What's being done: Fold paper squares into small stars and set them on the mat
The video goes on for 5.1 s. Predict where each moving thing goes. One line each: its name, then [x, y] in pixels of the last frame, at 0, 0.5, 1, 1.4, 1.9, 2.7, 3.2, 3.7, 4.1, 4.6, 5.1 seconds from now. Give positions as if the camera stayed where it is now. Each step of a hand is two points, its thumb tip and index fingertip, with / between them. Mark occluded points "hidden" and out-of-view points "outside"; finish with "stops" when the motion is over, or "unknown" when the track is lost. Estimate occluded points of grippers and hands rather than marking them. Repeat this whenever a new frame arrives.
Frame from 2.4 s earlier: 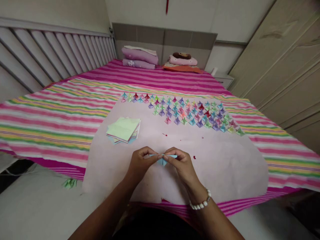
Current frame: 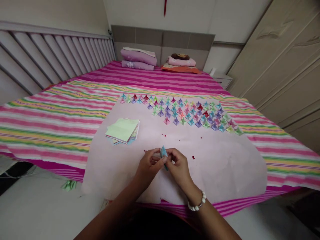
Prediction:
light blue folded paper: [163, 154] [160, 156] [156, 156] [154, 156] [156, 155] [167, 157] [163, 156] [162, 153] [159, 154] [157, 158] [163, 153]
left hand: [165, 158]/[163, 150] [160, 158]/[161, 151] [161, 159]/[162, 151] [158, 159]/[161, 150] [158, 158]/[162, 151] [158, 161]/[166, 159] [161, 162]/[165, 161] [160, 157]/[159, 157] [163, 157]/[159, 151] [156, 146]/[153, 159] [165, 156]/[161, 153]
right hand: [164, 156]/[162, 154] [165, 159]/[158, 154] [164, 161]/[155, 154] [161, 162]/[153, 156] [164, 159]/[156, 154] [168, 155]/[167, 153] [166, 155]/[165, 153] [160, 161]/[163, 160] [158, 160]/[161, 167] [158, 163]/[162, 171] [164, 158]/[165, 168]

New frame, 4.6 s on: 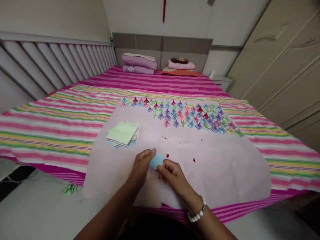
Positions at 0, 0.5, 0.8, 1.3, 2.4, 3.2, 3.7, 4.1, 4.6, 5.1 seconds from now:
light blue folded paper: [157, 161] [163, 156] [163, 158] [167, 164] [167, 166] [167, 161] [170, 172] [172, 163] [167, 164] [166, 171]
left hand: [156, 149]/[153, 162] [165, 159]/[161, 156] [163, 162]/[155, 158] [167, 167]/[162, 164] [167, 169]/[162, 164] [166, 164]/[164, 165] [166, 172]/[165, 170] [162, 158]/[167, 163] [168, 167]/[168, 164] [161, 167]/[165, 167]
right hand: [158, 166]/[162, 174] [163, 161]/[165, 171] [165, 165]/[167, 153] [170, 168]/[171, 158] [168, 169]/[170, 164] [169, 166]/[171, 155] [170, 173]/[168, 163] [176, 164]/[178, 163] [172, 167]/[173, 164] [171, 168]/[172, 166]

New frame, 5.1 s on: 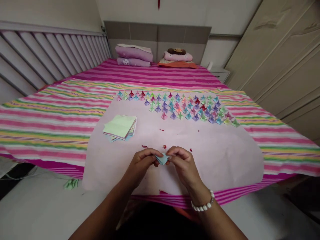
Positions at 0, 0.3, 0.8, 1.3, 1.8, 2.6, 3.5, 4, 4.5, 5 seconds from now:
light blue folded paper: [163, 159] [165, 156] [164, 158] [161, 156] [163, 155] [163, 154] [164, 152] [163, 150] [160, 153] [158, 158]
left hand: [157, 156]/[162, 156] [163, 160]/[160, 160] [163, 156]/[160, 158] [158, 151]/[159, 149] [160, 154]/[164, 150] [166, 159]/[162, 152] [163, 159]/[166, 158] [161, 156]/[162, 155] [160, 154]/[157, 145] [159, 154]/[158, 153]
right hand: [168, 157]/[168, 155] [167, 156]/[165, 147] [162, 156]/[165, 158] [166, 155]/[168, 157] [166, 152]/[166, 157] [164, 157]/[162, 156] [167, 150]/[165, 152] [162, 159]/[163, 160] [158, 159]/[161, 165] [156, 162]/[159, 168]

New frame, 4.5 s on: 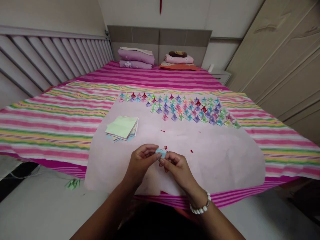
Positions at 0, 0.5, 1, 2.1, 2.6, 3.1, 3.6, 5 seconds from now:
light blue folded paper: [161, 153] [159, 158] [162, 157] [162, 155] [162, 159] [163, 160] [163, 157] [162, 158]
left hand: [161, 154]/[159, 146] [160, 154]/[159, 153] [163, 153]/[159, 164] [163, 158]/[161, 155] [163, 160]/[162, 158] [163, 157]/[165, 158] [167, 163]/[162, 154] [164, 161]/[164, 157]
right hand: [159, 159]/[162, 165] [158, 162]/[161, 168] [160, 160]/[164, 167] [165, 160]/[165, 151] [164, 159]/[165, 157] [166, 159]/[168, 158] [165, 158]/[167, 153] [165, 158]/[169, 148]

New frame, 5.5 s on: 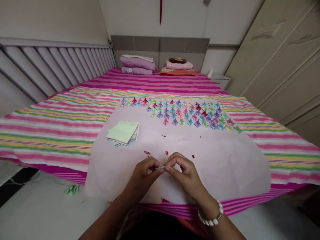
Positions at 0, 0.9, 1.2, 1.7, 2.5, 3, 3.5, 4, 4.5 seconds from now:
light blue folded paper: [162, 167] [166, 179] [168, 162] [166, 131] [161, 142] [158, 145] [162, 129] [164, 124] [164, 126]
left hand: [165, 167]/[163, 171] [166, 175]/[160, 185] [169, 157]/[165, 167] [167, 126]/[165, 133] [162, 118]/[162, 126] [154, 118]/[156, 124] [155, 118]/[158, 123] [164, 123]/[164, 122] [164, 124]/[165, 123]
right hand: [166, 166]/[167, 171] [167, 175]/[171, 179] [171, 156]/[174, 161] [168, 124]/[166, 124] [164, 120]/[164, 121] [155, 152]/[154, 143] [162, 126]/[163, 126] [165, 123]/[167, 121] [165, 124]/[165, 124]

